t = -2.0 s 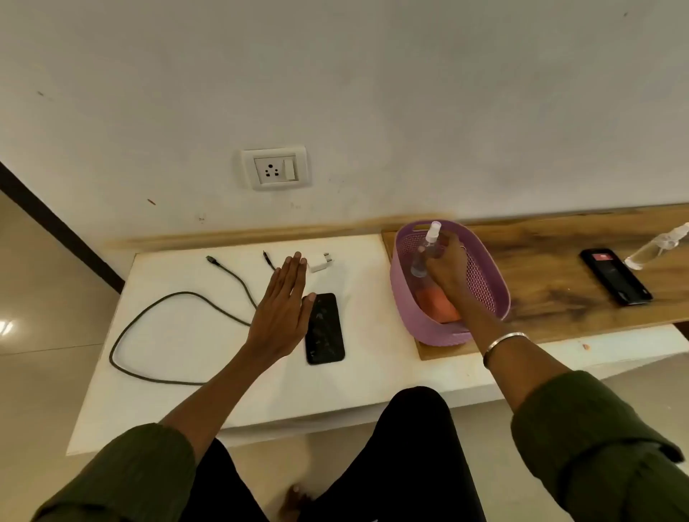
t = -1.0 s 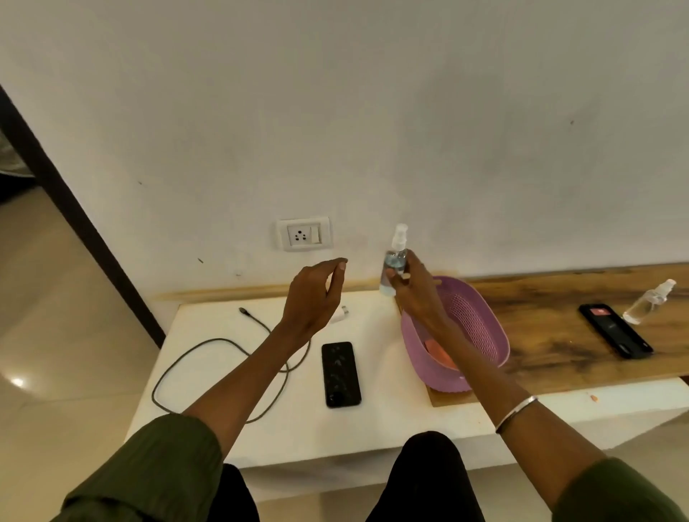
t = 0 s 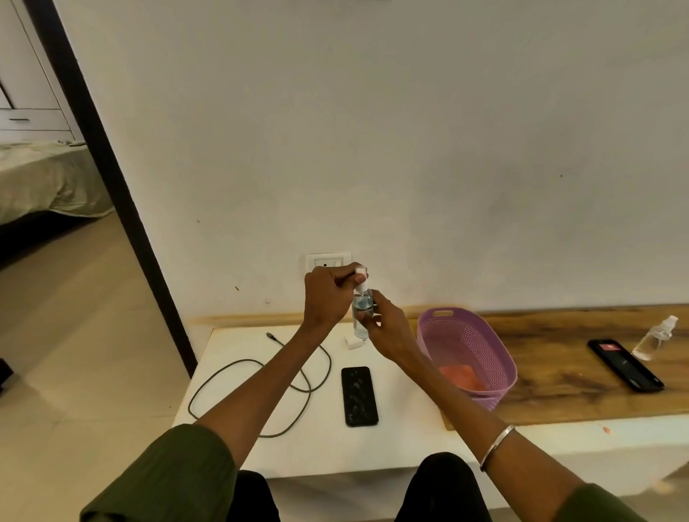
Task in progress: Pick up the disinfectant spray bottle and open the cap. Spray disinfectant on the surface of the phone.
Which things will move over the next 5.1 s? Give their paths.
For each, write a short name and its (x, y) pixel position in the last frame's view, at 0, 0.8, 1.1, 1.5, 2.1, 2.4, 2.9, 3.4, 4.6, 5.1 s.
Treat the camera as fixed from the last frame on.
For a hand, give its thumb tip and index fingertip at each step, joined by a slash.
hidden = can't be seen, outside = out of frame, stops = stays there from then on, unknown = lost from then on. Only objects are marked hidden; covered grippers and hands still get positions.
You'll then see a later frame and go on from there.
clear spray bottle with bluish liquid: (363, 309) (368, 303) (378, 311) (394, 316) (431, 315) (440, 316) (440, 317) (439, 315) (393, 354) (399, 376)
small clear bottle cap: (362, 273) (366, 268) (353, 239) (354, 260) (385, 309) (399, 335) (397, 361) stops
left hand: (357, 273)/(360, 268) (363, 268)/(366, 266) (357, 244)/(357, 244) (360, 264)/(356, 256) (389, 318)/(385, 312) (402, 341)/(399, 338) (400, 365)/(394, 361) (401, 367)/(387, 353) (358, 429)/(344, 362) unknown
right hand: (357, 312)/(359, 297) (361, 309)/(365, 293) (363, 316)/(378, 297) (382, 324)/(396, 303) (421, 318)/(435, 304) (430, 319)/(442, 307) (432, 320)/(443, 309) (430, 320)/(443, 308) (379, 353)/(387, 322) (388, 379)/(390, 350)

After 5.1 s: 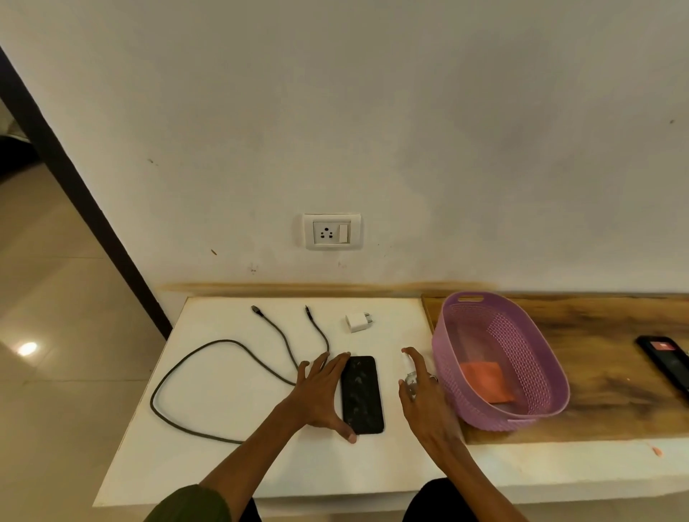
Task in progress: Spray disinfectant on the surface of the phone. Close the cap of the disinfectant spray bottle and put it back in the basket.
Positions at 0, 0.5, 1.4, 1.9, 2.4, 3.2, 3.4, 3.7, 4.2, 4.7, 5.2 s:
clear spray bottle with bluish liquid: (415, 381) (416, 382) (409, 385) (416, 385) (429, 398) (493, 353) (496, 344) (475, 333) (438, 326) (414, 323) (414, 332)
small clear bottle cap: (411, 357) (411, 357) (411, 357) (411, 357) (411, 357) (411, 339) (412, 334) (412, 327) (414, 262) (418, 265) (424, 275)
right hand: (400, 382)/(405, 347) (406, 384)/(410, 356) (406, 383)/(409, 348) (409, 391)/(418, 357) (416, 393)/(430, 364) (471, 335)/(496, 325) (471, 328)/(500, 316) (457, 331)/(476, 317) (411, 329)/(435, 301) (386, 326)/(412, 293) (386, 321)/(407, 301)

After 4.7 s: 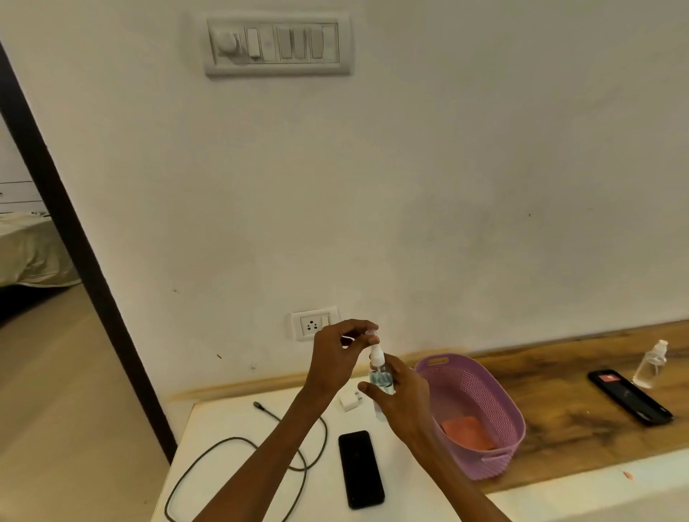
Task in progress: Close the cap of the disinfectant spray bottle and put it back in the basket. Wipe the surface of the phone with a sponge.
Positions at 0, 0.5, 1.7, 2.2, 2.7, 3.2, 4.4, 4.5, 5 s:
clear spray bottle with bluish liquid: (381, 380) (380, 385) (354, 385) (373, 380) (424, 354) (447, 360) (436, 383) stops
small clear bottle cap: (371, 335) (375, 340) (357, 338) (370, 334) (420, 319) (453, 334) (439, 361) stops
left hand: (372, 336)/(375, 329) (373, 338)/(380, 331) (352, 332)/(364, 329) (361, 334)/(370, 325) (366, 358)/(369, 350) (364, 416)/(350, 397) (356, 508)/(337, 427) stops
right hand: (360, 384)/(376, 357) (357, 378)/(371, 362) (336, 377)/(346, 358) (351, 377)/(361, 356) (406, 349)/(416, 333) (436, 359)/(443, 342) (451, 390)/(454, 376) (463, 403)/(464, 384) (465, 429)/(466, 407)

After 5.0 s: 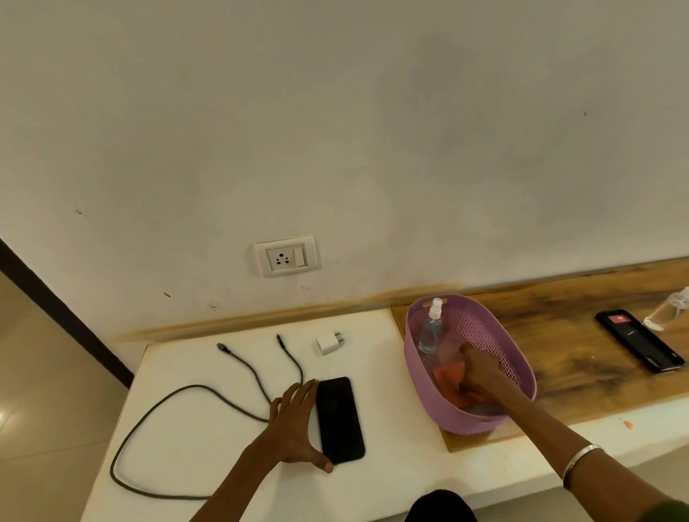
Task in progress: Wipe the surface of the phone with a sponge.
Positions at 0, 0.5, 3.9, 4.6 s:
flat orange sponge: (458, 384) (468, 352) (330, 416) (337, 386)
right hand: (460, 379)/(462, 353) (480, 350)/(479, 358) (327, 440)/(333, 412) (331, 394)/(344, 386)

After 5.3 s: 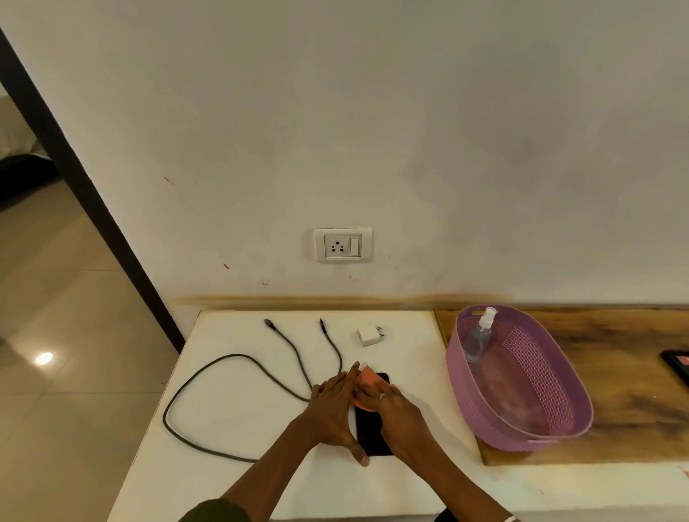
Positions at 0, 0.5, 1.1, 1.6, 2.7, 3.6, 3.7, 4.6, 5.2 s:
flat orange sponge: (369, 389) (376, 389) (384, 391) (381, 405) (378, 433) (406, 439) (407, 446) (378, 444) (369, 400)
right hand: (368, 407)/(374, 396) (368, 414)/(380, 390) (375, 417)/(384, 392) (392, 428)/(381, 394) (385, 463)/(368, 425) (419, 473)/(401, 428) (413, 482)/(400, 432) (397, 469)/(363, 441) (361, 433)/(354, 396)

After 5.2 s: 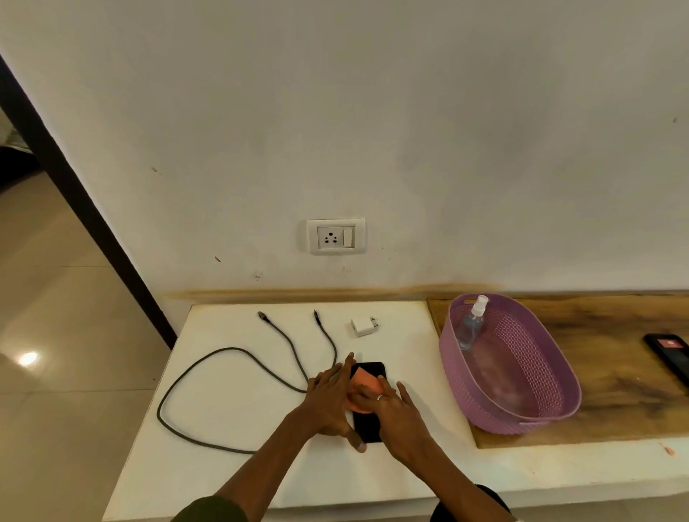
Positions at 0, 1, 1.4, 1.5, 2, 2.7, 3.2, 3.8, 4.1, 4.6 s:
flat orange sponge: (365, 390) (372, 372) (385, 368) (387, 369) (399, 417) (396, 435) (378, 428) (369, 390) (369, 374) (369, 374)
right hand: (357, 421)/(349, 386) (345, 396)/(361, 365) (364, 389)/(376, 359) (369, 389)/(382, 359) (393, 452)/(397, 397) (362, 499)/(376, 407) (383, 459)/(361, 427) (359, 427)/(348, 385) (357, 396)/(350, 370) (355, 399)/(351, 372)

